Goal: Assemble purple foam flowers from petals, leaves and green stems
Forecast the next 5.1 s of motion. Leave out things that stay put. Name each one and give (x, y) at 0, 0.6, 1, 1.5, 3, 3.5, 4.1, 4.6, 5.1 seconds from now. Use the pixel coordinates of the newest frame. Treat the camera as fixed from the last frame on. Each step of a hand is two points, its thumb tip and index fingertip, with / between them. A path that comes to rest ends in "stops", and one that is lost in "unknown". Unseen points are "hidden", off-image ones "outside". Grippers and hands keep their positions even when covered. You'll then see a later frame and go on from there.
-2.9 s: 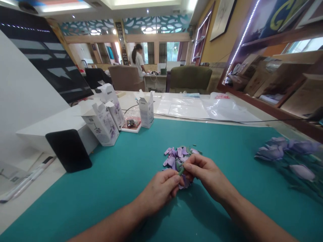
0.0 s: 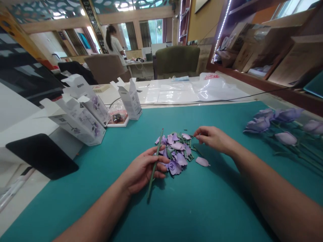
long green flower stem: (155, 166) (154, 163) (151, 161) (148, 160) (152, 166) (149, 162) (150, 163) (150, 163) (155, 169)
short green stem connector: hidden hidden hidden hidden hidden hidden hidden (184, 138) (178, 132)
left hand: (162, 158)/(165, 147) (161, 157)/(164, 147) (156, 153)/(161, 144) (156, 153)/(159, 147) (161, 158)/(166, 154) (159, 152)/(161, 149) (160, 153)/(162, 149) (159, 153)/(162, 150) (163, 159)/(168, 156)
right hand: (196, 138)/(193, 140) (195, 144)/(191, 147) (182, 147)/(178, 147) (181, 150)/(177, 149) (193, 148)/(189, 153) (184, 134)/(176, 134) (190, 132)/(185, 135) (189, 143)/(186, 145) (181, 135)/(181, 133)

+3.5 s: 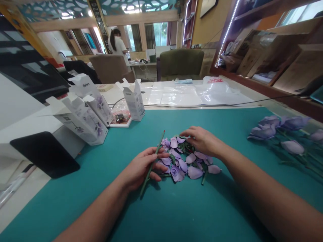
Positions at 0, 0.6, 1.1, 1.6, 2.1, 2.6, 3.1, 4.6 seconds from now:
long green flower stem: (152, 165) (153, 166) (153, 166) (158, 173) (160, 174) (158, 184) (151, 201) (148, 204)
short green stem connector: hidden hidden (188, 141) (182, 136) (182, 135) (180, 140) (169, 154) (167, 156)
left hand: (162, 155)/(165, 152) (164, 156)/(166, 153) (162, 157)/(165, 154) (167, 163)/(172, 160) (168, 164)/(175, 164) (170, 165)/(176, 167) (169, 163)/(175, 170) (168, 161)/(169, 170)
right hand: (188, 138)/(180, 138) (194, 136)/(189, 139) (192, 147)/(189, 149) (186, 139)/(185, 136) (184, 133)/(185, 134) (181, 139)/(181, 139) (169, 151)/(174, 148) (166, 152)/(172, 153)

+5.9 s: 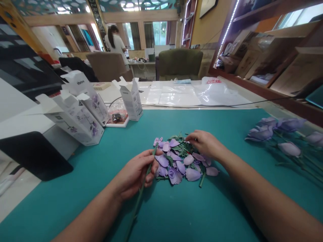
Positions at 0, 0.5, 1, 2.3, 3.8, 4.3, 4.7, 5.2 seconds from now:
long green flower stem: (142, 190) (143, 189) (144, 192) (147, 206) (143, 207) (143, 208) (141, 206) (143, 199)
small green branch piece: hidden hidden (191, 145) (170, 152) (165, 161) (165, 162) hidden hidden
left hand: (156, 157)/(162, 152) (157, 158)/(163, 154) (160, 160)/(165, 156) (166, 166)/(170, 173) (166, 165)/(167, 177) (165, 163)/(168, 174) (163, 162)/(167, 165) (164, 163)/(168, 159)
right hand: (191, 140)/(185, 142) (192, 143)/(188, 145) (195, 144)/(191, 146) (170, 149)/(174, 150) (163, 157)/(171, 160) (162, 156)/(171, 160) (174, 138)/(172, 144) (191, 125)/(188, 129)

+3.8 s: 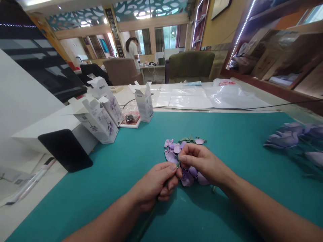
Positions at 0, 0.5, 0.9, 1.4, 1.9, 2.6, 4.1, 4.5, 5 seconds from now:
long green flower stem: (157, 203) (158, 203) (155, 202) (157, 196) (155, 191) (155, 192) (155, 188) stops
left hand: (179, 165)/(180, 177) (178, 163)/(181, 174) (175, 162)/(180, 166) (177, 163)/(180, 160) (174, 161)/(175, 156) stops
right hand: (177, 157)/(183, 161) (176, 156)/(183, 161) (187, 140)/(184, 145) (204, 128)/(200, 132) (207, 135)/(204, 137) (208, 146)/(203, 148) (218, 143)/(215, 146) (205, 143)/(199, 143) (202, 142)/(193, 144)

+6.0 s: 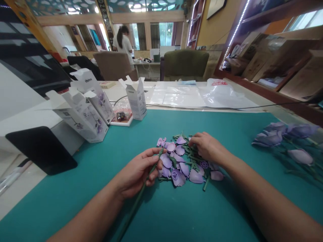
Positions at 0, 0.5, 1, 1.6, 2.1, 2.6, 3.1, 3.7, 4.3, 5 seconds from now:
long green flower stem: (142, 192) (140, 190) (141, 189) (140, 191) (142, 193) (142, 196) (144, 196) (143, 196) (142, 198) (142, 206)
small green sepal piece: hidden hidden hidden hidden hidden hidden hidden hidden (187, 158) (172, 153)
left hand: (162, 157)/(164, 153) (160, 155)/(163, 151) (161, 156)/(163, 153) (161, 156)/(163, 153) (163, 158)/(165, 154) (164, 160)/(168, 156) (166, 162)/(169, 158) (165, 162)/(167, 158) (166, 162)/(167, 158) (167, 167)/(169, 162)
right hand: (197, 146)/(188, 148) (200, 148)/(195, 153) (188, 148)/(180, 150) (180, 150)/(173, 152) (177, 151)/(175, 152) (180, 150)/(181, 152) (183, 149)/(183, 151) (188, 148)/(186, 150) (191, 155)/(190, 157) (173, 154)/(173, 150)

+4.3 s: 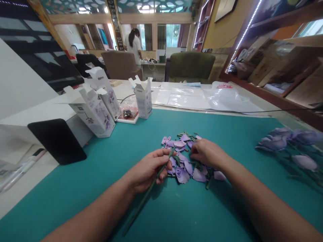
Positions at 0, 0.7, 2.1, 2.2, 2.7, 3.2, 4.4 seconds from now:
long green flower stem: (149, 190) (149, 197) (147, 197) (147, 197) (147, 196) (146, 194) (144, 194)
small green sepal piece: (191, 157) (178, 150) (175, 158) (174, 158) (174, 159) (172, 160) hidden
left hand: (172, 158)/(173, 155) (173, 163)/(174, 159) (175, 163)/(176, 155) (175, 162)/(175, 155) (174, 163)/(175, 156) (173, 162)/(171, 159) (173, 158)/(167, 162)
right hand: (194, 154)/(194, 157) (179, 151)/(179, 148) (178, 157)/(173, 157) (179, 156)/(172, 156) (178, 155)/(167, 154) (174, 158)/(166, 157) (190, 149)/(189, 152)

